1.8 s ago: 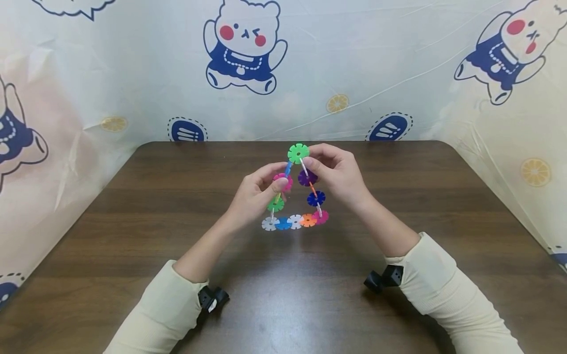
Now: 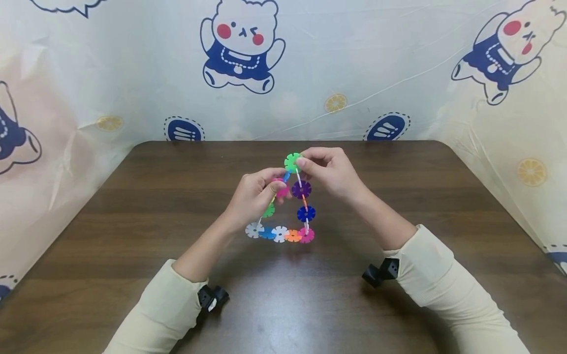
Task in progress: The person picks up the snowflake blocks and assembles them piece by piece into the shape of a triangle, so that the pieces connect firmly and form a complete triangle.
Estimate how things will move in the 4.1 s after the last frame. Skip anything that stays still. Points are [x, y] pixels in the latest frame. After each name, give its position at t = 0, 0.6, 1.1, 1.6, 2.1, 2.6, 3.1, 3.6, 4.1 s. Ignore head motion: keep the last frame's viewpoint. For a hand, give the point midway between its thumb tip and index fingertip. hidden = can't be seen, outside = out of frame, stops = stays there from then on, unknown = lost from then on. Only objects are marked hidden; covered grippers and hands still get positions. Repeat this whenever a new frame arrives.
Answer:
colorful snowflake block triangle: [285, 206] [284, 200] [280, 185] [283, 186] [282, 189] [282, 191] [284, 189] [293, 176] [306, 161]
left hand: [281, 178] [276, 170] [259, 155] [253, 143] [254, 143] [261, 149] [264, 145] [258, 145] [276, 163]
right hand: [288, 163] [287, 163] [292, 186] [296, 187] [294, 189] [294, 190] [295, 188] [307, 172] [320, 159]

